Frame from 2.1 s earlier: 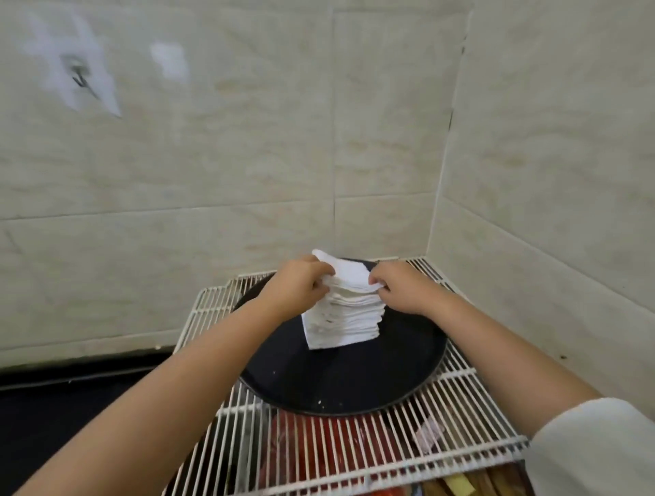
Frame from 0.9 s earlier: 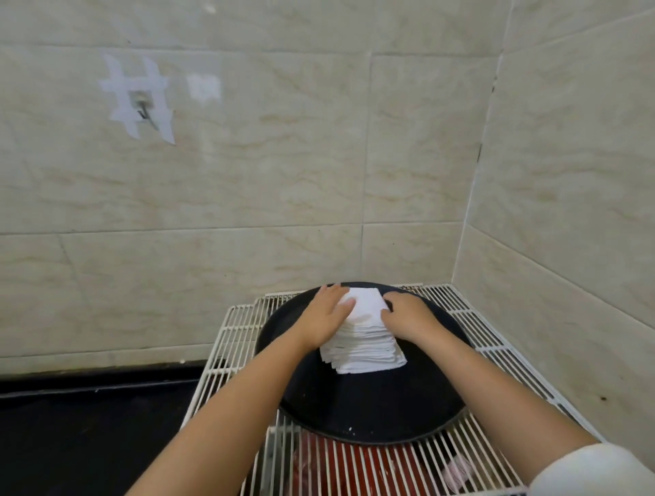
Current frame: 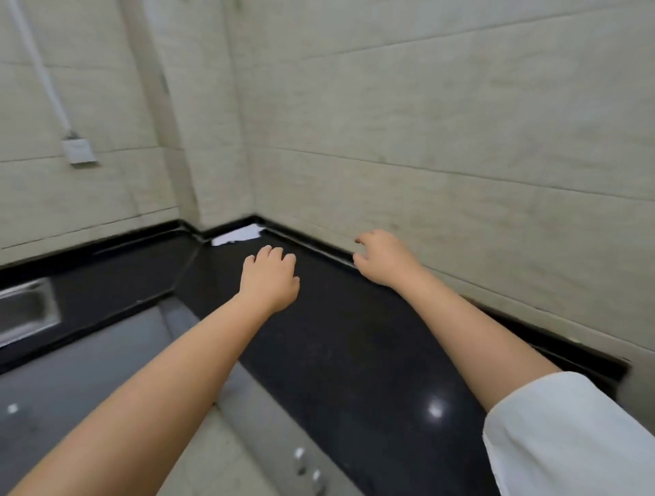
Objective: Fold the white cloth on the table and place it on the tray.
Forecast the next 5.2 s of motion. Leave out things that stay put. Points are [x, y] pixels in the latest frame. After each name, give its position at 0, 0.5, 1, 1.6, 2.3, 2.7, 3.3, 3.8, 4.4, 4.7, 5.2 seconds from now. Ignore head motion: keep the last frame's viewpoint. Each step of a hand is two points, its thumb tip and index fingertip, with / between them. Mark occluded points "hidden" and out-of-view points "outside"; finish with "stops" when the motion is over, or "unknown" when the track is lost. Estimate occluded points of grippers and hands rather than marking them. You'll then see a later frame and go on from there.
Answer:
white cloth: [238, 235] [238, 235] [238, 235] [239, 233] [231, 229] [214, 227] [227, 237] [253, 251] [228, 277] [233, 291] [245, 299]
left hand: [295, 272]/[288, 259] [171, 239]/[166, 232] [200, 222]/[200, 219] [225, 244]/[225, 244] [218, 221]/[221, 224] [208, 212]/[213, 214] [227, 214]/[231, 213] [247, 226]/[251, 229] [210, 275]/[205, 276] [228, 274]/[229, 277] [242, 278]/[248, 278]
right hand: [356, 253]/[358, 244] [220, 223]/[223, 217] [233, 223]/[238, 222] [244, 243]/[246, 242] [230, 243]/[235, 244] [215, 234]/[224, 232] [241, 232]/[241, 235] [278, 249]/[281, 253] [231, 298]/[232, 302] [256, 299]/[257, 303] [272, 301]/[277, 302]

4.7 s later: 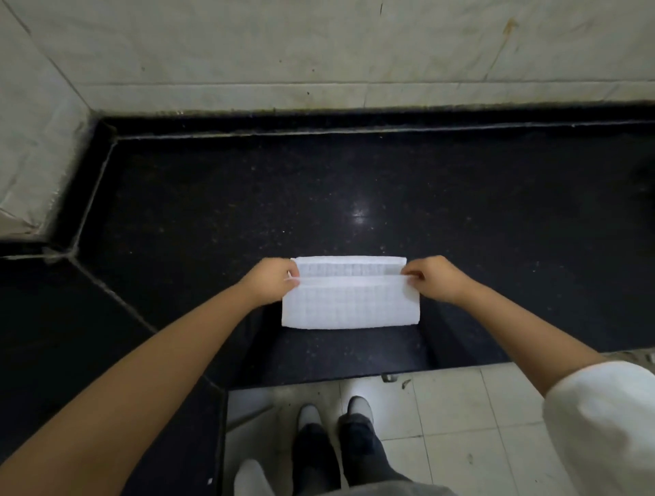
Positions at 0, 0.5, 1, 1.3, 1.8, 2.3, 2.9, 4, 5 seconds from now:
white cloth: [351, 297] [350, 286] [360, 223] [348, 309] [351, 313] [326, 319] [307, 317] outside outside
left hand: [295, 278]/[297, 281] [298, 262]/[298, 253] [290, 244]/[280, 249] [274, 358]/[274, 350] [312, 323]/[302, 293] [302, 316]/[287, 289] [280, 345]/[282, 332] outside outside
right hand: [415, 277]/[405, 280] [403, 258]/[397, 252] [422, 235]/[414, 235] [423, 346]/[413, 338] [407, 324]/[417, 325] [364, 312]/[365, 314] [347, 366]/[329, 339] outside outside

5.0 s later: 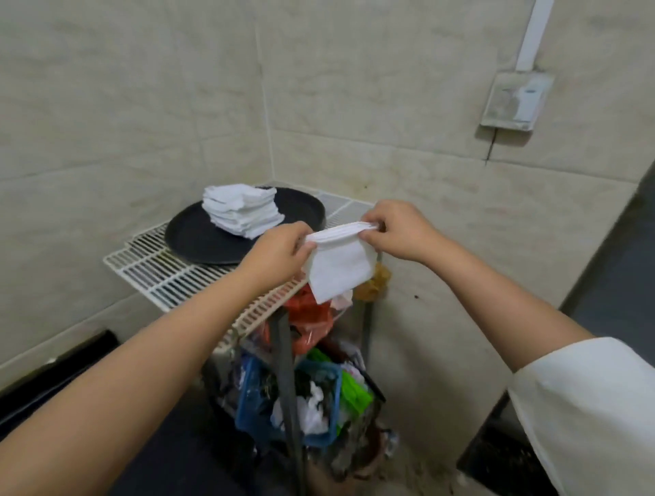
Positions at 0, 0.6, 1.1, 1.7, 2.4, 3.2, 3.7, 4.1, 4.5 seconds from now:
white cloth: [340, 261] [266, 126] [261, 170] [261, 173] hidden hidden hidden hidden hidden
left hand: [312, 237]/[312, 240] [229, 141]/[225, 136] [242, 192]/[232, 184] [22, 321]/outside unknown
right hand: [363, 227]/[364, 228] [271, 138]/[264, 141] [272, 194]/[272, 196] [85, 267]/[17, 258] unknown

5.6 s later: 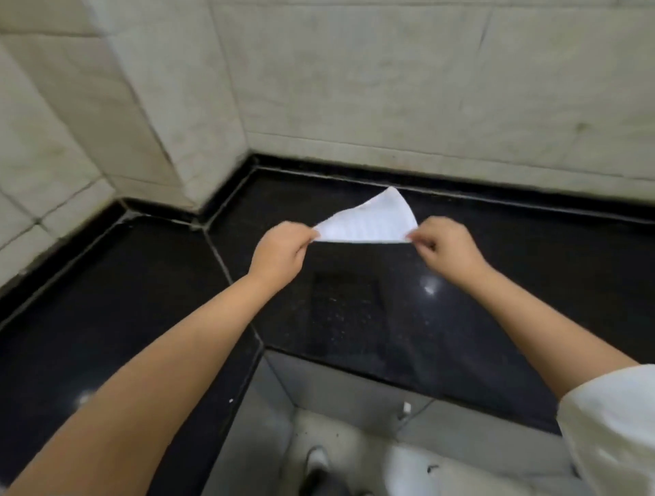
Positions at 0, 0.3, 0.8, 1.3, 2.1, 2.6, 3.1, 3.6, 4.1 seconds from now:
white cloth: [370, 222] [367, 297] [369, 296] [370, 297] [385, 259] [385, 281] [374, 270] [361, 270] [357, 273]
left hand: [304, 242]/[313, 242] [321, 309]/[326, 312] [329, 266]/[333, 273] [320, 282]/[324, 273] [333, 268]/[328, 273] [351, 267]/[348, 246] [348, 263]/[341, 242] [290, 272]/[285, 263] [319, 284]/[323, 285]
right hand: [419, 247]/[409, 245] [415, 333]/[408, 332] [423, 288]/[416, 291] [421, 276]/[417, 274] [438, 290]/[432, 284] [427, 300]/[442, 305] [410, 265]/[412, 264] [344, 280]/[343, 282] [369, 321]/[359, 301]

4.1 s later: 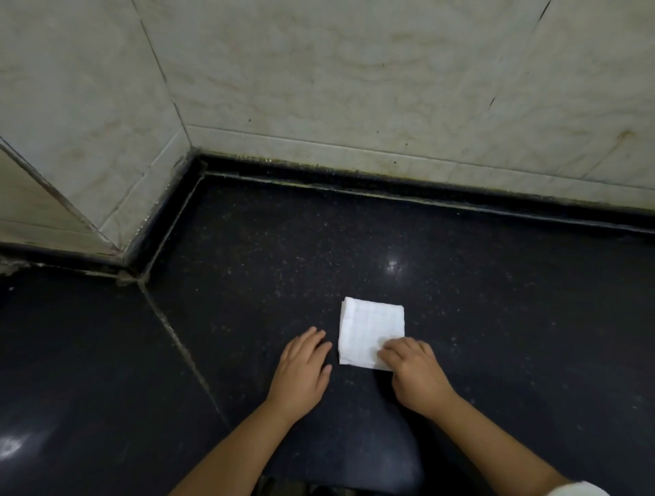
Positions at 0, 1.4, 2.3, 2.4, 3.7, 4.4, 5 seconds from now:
white cloth: [370, 333] outside outside outside outside hidden hidden
left hand: [328, 367]/[329, 356] outside outside outside outside unknown

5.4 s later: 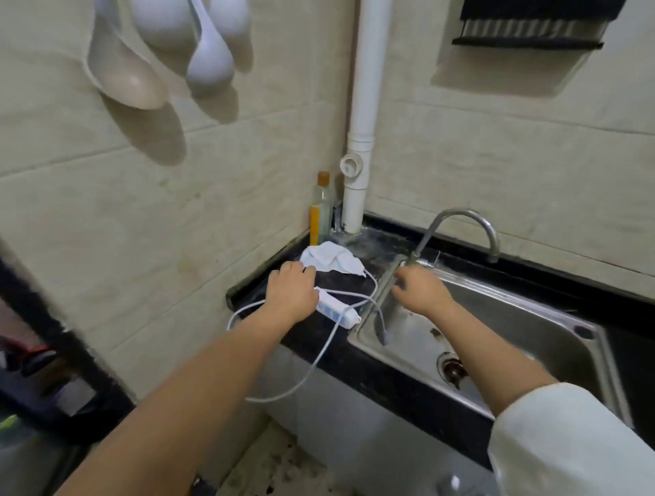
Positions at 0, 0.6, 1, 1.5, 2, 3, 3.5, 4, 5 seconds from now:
white cloth: [332, 259] [332, 255] [334, 257] [343, 259] [459, 269] hidden outside outside hidden
left hand: [317, 285]/[307, 271] [333, 262]/[325, 258] [325, 265]/[324, 270] [325, 253]/[321, 261] [441, 238]/[435, 246] unknown
right hand: [396, 285]/[398, 284] [358, 276]/[353, 272] [354, 278]/[353, 278] [368, 253]/[370, 260] [509, 261]/[505, 267] unknown

